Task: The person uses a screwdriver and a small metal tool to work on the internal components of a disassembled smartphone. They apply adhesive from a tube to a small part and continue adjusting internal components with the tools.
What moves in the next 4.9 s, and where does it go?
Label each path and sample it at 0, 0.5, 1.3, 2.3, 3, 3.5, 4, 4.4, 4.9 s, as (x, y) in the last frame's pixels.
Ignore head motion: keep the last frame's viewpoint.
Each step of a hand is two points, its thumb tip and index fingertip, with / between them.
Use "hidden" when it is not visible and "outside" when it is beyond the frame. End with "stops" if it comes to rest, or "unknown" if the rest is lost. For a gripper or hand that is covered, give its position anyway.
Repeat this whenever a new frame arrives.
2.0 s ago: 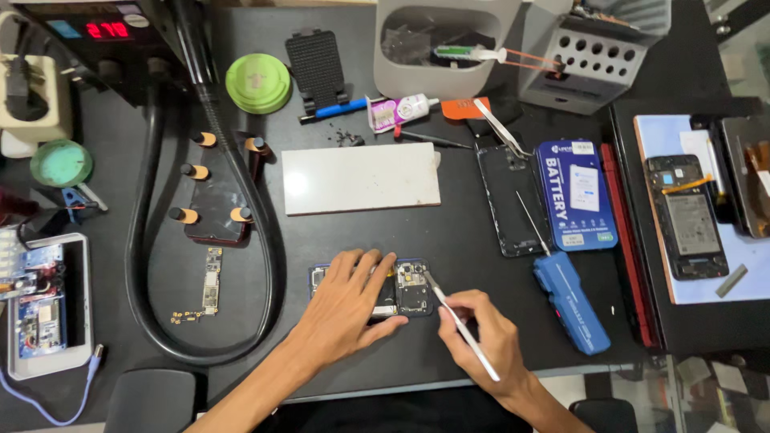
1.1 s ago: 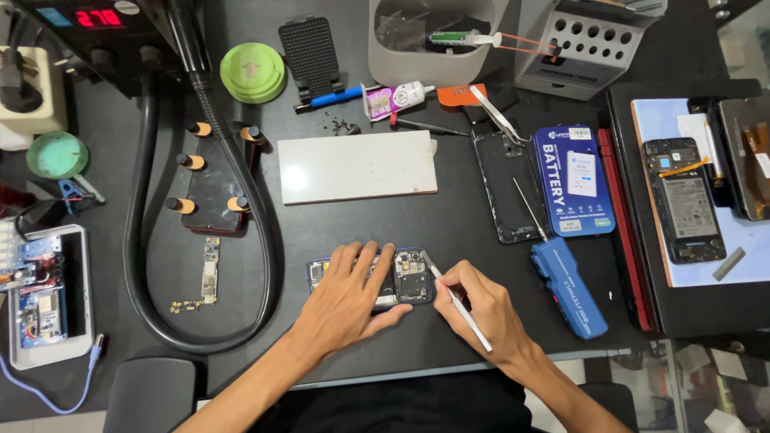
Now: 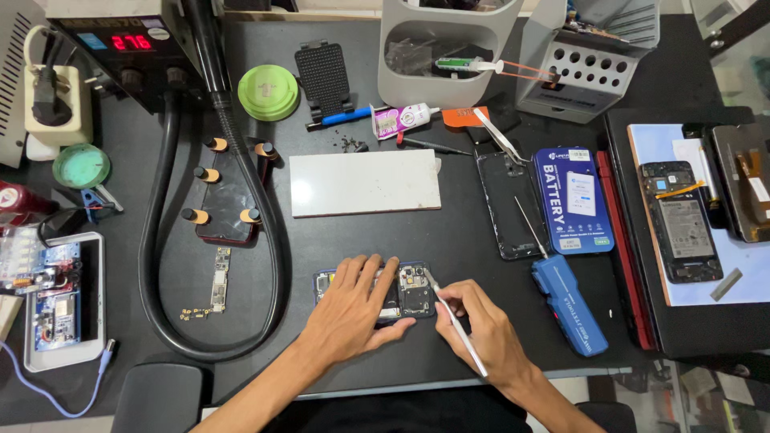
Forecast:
slim silver craft knife: (456, 324) (456, 316) (469, 309) (467, 302) (476, 293) (476, 294) (480, 297) (477, 298) (472, 297)
right hand: (440, 312)/(444, 295) (438, 302)/(447, 296) (448, 300)/(453, 293) (444, 294)/(448, 287) (452, 286)/(455, 281) (450, 289)/(455, 284) (451, 290)/(460, 289) (450, 291)/(456, 287) (448, 292)/(454, 286)

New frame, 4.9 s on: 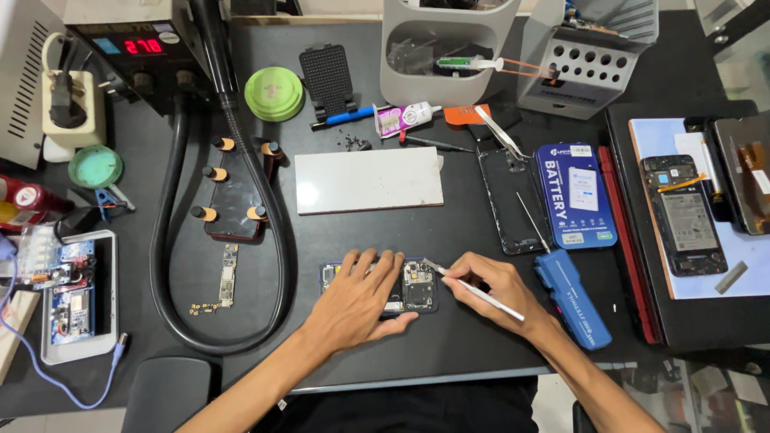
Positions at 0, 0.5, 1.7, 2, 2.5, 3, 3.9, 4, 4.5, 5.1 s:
opened blue smartphone with exposed battery and board: (379, 286) (379, 286) (383, 253) (371, 251) stops
slim silver craft knife: (474, 290) (467, 286) (481, 298) (470, 322) (456, 329) (453, 329) (443, 308) (451, 317) (441, 307) (429, 295)
left hand: (413, 319)/(395, 256) (412, 320)/(399, 255) (382, 257)/(391, 245) (374, 257)/(382, 249) stops
right hand: (450, 286)/(456, 279) (447, 284)/(449, 276) (452, 270)/(431, 257) (455, 310)/(459, 291) (438, 317)/(443, 308) (434, 317)/(441, 312) (427, 297)/(433, 292) (431, 303)/(439, 300) (425, 294)/(431, 290) (414, 284)/(421, 280)

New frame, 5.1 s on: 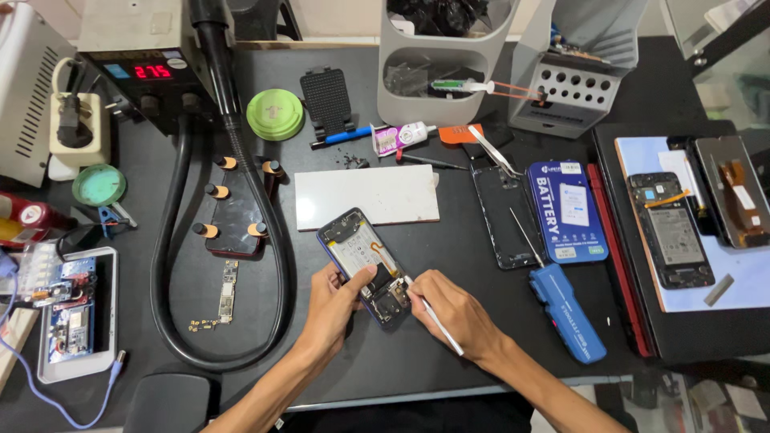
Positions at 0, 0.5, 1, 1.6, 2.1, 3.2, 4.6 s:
slim silver craft knife: (427, 307) (436, 305) (457, 311) (436, 319) (428, 317) (432, 327) (419, 325)
left hand: (371, 268)/(375, 262) (370, 271)/(373, 261) (369, 273)/(378, 246) (388, 274)/(391, 242) stops
right hand: (412, 296)/(419, 292) (418, 292)/(424, 288) (435, 298)/(436, 282) (417, 304)/(425, 292) (413, 307)/(419, 295) (410, 310)/(417, 300) (406, 308)/(410, 303)

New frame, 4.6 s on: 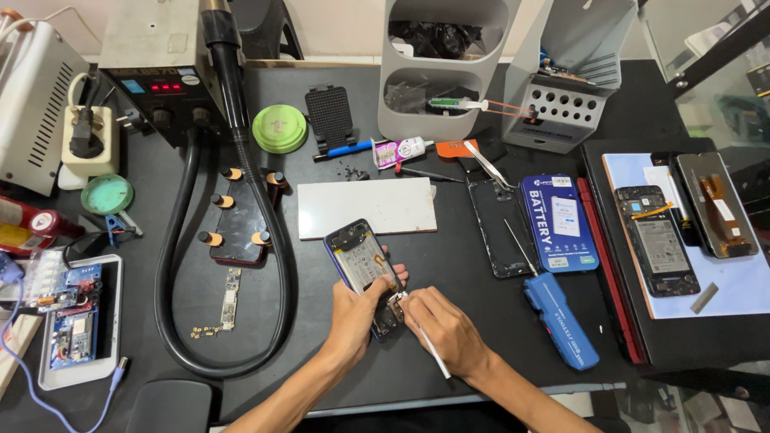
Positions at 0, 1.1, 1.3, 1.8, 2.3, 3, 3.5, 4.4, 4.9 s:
opened blue smartphone with exposed battery and board: (367, 278) (385, 269) (377, 284) (379, 299) (389, 291) (399, 295) (399, 299) (400, 305) (400, 305)
slim silver craft knife: (419, 327) (469, 306) (458, 334) (453, 314) (465, 274) (459, 276) stops
white and purple glue tube: (399, 150) (399, 150) (399, 150) (399, 150) (399, 150) (399, 150) (406, 150) (396, 268) (347, 298)
left hand: (386, 277)/(387, 250) (397, 249)/(399, 237) (389, 268)/(392, 250) (378, 271)/(390, 273) (376, 287)/(365, 266) (393, 204)/(380, 173) (383, 148)/(380, 125) (391, 295)/(371, 249) (358, 298)/(360, 282)
right hand: (406, 313)/(409, 307) (453, 290)/(461, 282) (441, 317)/(450, 311) (441, 308)/(441, 295) (458, 297)/(446, 260) (410, 337)/(418, 266) (411, 345)/(416, 278) (404, 264)/(401, 240) (385, 204)/(380, 196)

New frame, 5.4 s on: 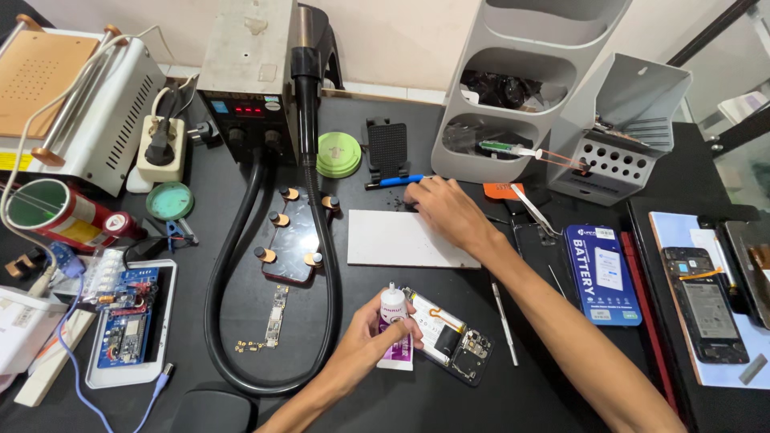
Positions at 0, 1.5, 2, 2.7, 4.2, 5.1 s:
white and purple glue tube: (395, 327) (439, 306) (443, 307) stops
left hand: (410, 322)/(412, 314) (463, 303)/(438, 305) (467, 304)/(442, 305) (464, 304)/(441, 303) (468, 309)/(445, 303) (469, 307)/(447, 302)
right hand: (421, 211)/(413, 205) (503, 297)/(505, 283) (502, 300)/(505, 287) (495, 303)/(496, 288) (502, 309)/(506, 294) (501, 309)/(506, 293)

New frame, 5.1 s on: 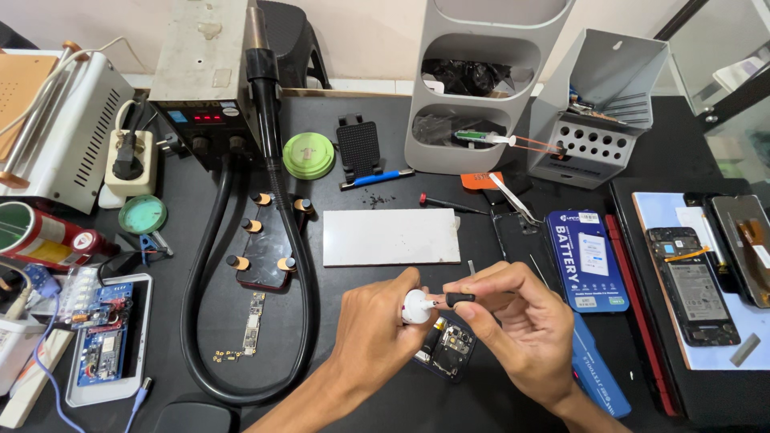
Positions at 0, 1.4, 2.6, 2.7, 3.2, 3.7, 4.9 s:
opened blue smartphone with exposed battery and board: (433, 343) (433, 343) (433, 343) (433, 343) (433, 343) (433, 343) (406, 330)
white and purple glue tube: (415, 308) (404, 296) (381, 262) (388, 268) (460, 150) (444, 158) (444, 158)
small black glue cap: (460, 298) hidden (347, 231) (349, 233) hidden hidden hidden
left hand: (437, 306)/(415, 302) (400, 302)/(393, 285) (389, 234)/(393, 249) (378, 230)/(402, 248) (402, 262)/(408, 263) (377, 278)/(361, 281) (413, 321)/(414, 310)
right hand: (465, 307)/(469, 291) (420, 298)/(430, 289) (401, 329)/(409, 283) (398, 323)/(402, 278) (462, 160)/(467, 142) (439, 235)/(444, 192) (465, 345)/(472, 313)

